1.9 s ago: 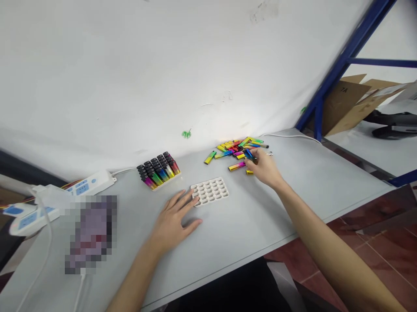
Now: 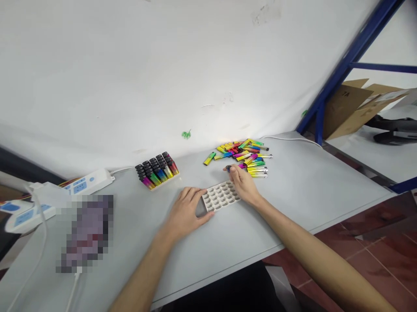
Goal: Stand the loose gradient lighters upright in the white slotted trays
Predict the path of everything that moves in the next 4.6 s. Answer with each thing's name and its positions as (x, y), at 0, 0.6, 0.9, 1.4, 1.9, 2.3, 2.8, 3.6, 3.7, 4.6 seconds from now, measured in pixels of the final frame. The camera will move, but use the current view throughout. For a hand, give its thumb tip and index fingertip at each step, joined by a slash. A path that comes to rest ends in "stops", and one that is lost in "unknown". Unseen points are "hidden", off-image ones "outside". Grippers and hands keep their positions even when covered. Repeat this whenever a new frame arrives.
white slotted tray: (221, 196) (220, 197) (220, 198) (220, 198) (225, 208) (225, 208) (221, 203) stops
blue-yellow gradient lighter: (230, 169) (241, 171) (240, 171) (232, 171) (212, 192) (210, 192) (203, 193) stops
blue-yellow gradient lighter: hidden hidden hidden hidden (226, 155) (226, 155) (226, 156) (233, 169) (234, 170) (238, 172)
left hand: (212, 211)/(208, 192) (208, 212)/(206, 193) (210, 213)/(206, 192) (211, 214)/(204, 193) (220, 227)/(213, 199) (220, 227)/(212, 199) (216, 223)/(207, 197) (213, 224)/(203, 201) stops
right hand: (231, 168)/(225, 173) (240, 163)/(241, 177) (239, 161)/(242, 177) (233, 166)/(227, 171) (213, 194)/(213, 188) (210, 197)/(207, 190) (232, 158)/(228, 152) (233, 160)/(230, 170) (234, 160)/(229, 172) (235, 160)/(239, 180)

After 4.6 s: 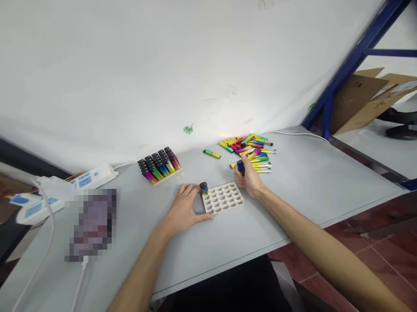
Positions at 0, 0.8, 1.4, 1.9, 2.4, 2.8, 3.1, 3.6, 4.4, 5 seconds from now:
blue-yellow gradient lighter: (240, 167) (229, 173) (216, 184) (214, 186) stops
blue-yellow gradient lighter: hidden hidden hidden (260, 155) (261, 155) (262, 158) (266, 153) (259, 160) (244, 168) (244, 169)
right hand: (238, 155)/(242, 175) (227, 169)/(229, 167) (215, 187)/(217, 182) (219, 182)/(219, 180) (264, 157)/(264, 151) (263, 158)/(263, 155) (268, 145)/(267, 146) (257, 147)/(256, 146) (241, 157)/(245, 175) (241, 157)/(244, 174)

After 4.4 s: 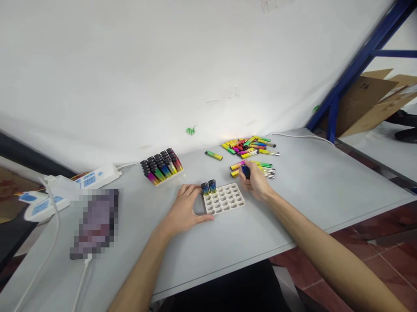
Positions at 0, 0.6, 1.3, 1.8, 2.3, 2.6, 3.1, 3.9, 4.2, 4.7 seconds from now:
blue-yellow gradient lighter: (246, 171) (246, 171) (230, 173) (223, 182) stops
blue-yellow gradient lighter: hidden hidden hidden (259, 143) (259, 143) (259, 143) (261, 141) (275, 137) (248, 158) (245, 168)
right hand: (243, 159)/(246, 177) (243, 159)/(245, 177) (229, 174)/(228, 170) (220, 188)/(224, 180) (218, 187)/(222, 181) (229, 177)/(226, 180) (256, 145)/(259, 148) (269, 139)/(272, 133) (245, 151)/(244, 154) (244, 156)/(235, 168)

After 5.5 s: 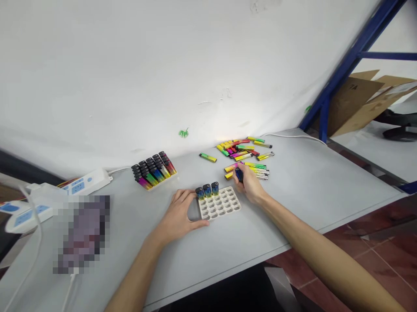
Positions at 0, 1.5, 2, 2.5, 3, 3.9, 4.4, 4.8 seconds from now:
blue-yellow gradient lighter: (239, 174) (221, 182) (222, 183) (222, 182) (221, 184) (214, 182) stops
left hand: (210, 223)/(202, 199) (210, 223)/(202, 201) (210, 223)/(201, 201) (209, 223)/(202, 201) (210, 223)/(201, 202) (205, 220)/(196, 200) (204, 219)/(195, 200) (203, 218)/(194, 199)
right hand: (237, 161)/(238, 180) (220, 184)/(222, 180) (221, 186)/(221, 180) (220, 185)/(220, 178) (220, 188)/(219, 180) (243, 163)/(241, 167) (259, 165)/(258, 164) (249, 159)/(250, 156)

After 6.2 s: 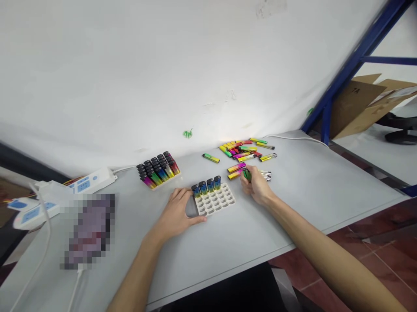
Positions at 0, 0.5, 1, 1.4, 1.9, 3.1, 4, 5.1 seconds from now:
green-yellow gradient lighter: (247, 175) (247, 174) (245, 175) (216, 193) (196, 195) (192, 202) stops
green-yellow gradient lighter: (211, 158) (211, 158) (211, 158) (211, 158) (211, 158) (217, 151) (245, 168) (237, 171)
left hand: (207, 217)/(198, 200) (207, 217)/(197, 200) (207, 218)/(198, 199) (208, 219)/(199, 197) (207, 217)/(199, 197) (201, 201)/(195, 201) (197, 204)/(198, 196) (198, 208)/(198, 194)
right hand: (244, 165)/(249, 181) (244, 161)/(248, 181) (244, 163)/(241, 179) (219, 192)/(219, 187) (204, 195)/(199, 192) (221, 157)/(221, 159) (242, 156)/(244, 174) (237, 164)/(231, 174)

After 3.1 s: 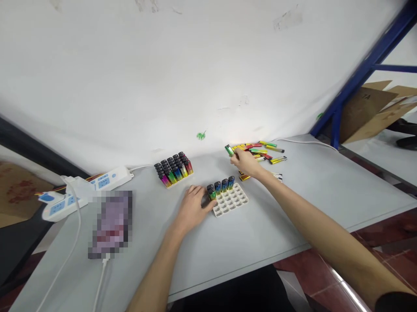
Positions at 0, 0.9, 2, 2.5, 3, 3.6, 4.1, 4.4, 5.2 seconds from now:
white slotted tray: (230, 199) (227, 206) (228, 205) (227, 210) (224, 211) (225, 207) stops
green-yellow gradient lighter: (230, 152) (259, 169) (252, 171) (221, 199) (218, 197) (214, 196) stops
green-yellow gradient lighter: hidden hidden hidden hidden (260, 151) (258, 149) (252, 161) (249, 170) (249, 174)
left hand: (215, 200)/(210, 199) (212, 202)/(212, 194) (212, 206)/(212, 193) (218, 208)/(214, 194) (220, 203)/(214, 201) stops
right hand: (234, 158)/(233, 160) (256, 158)/(258, 175) (252, 164)/(245, 174) (227, 198)/(225, 196) (223, 200)/(229, 204) (257, 151)/(255, 150) (250, 155)/(246, 166) (244, 162)/(248, 178) (245, 164)/(247, 180)

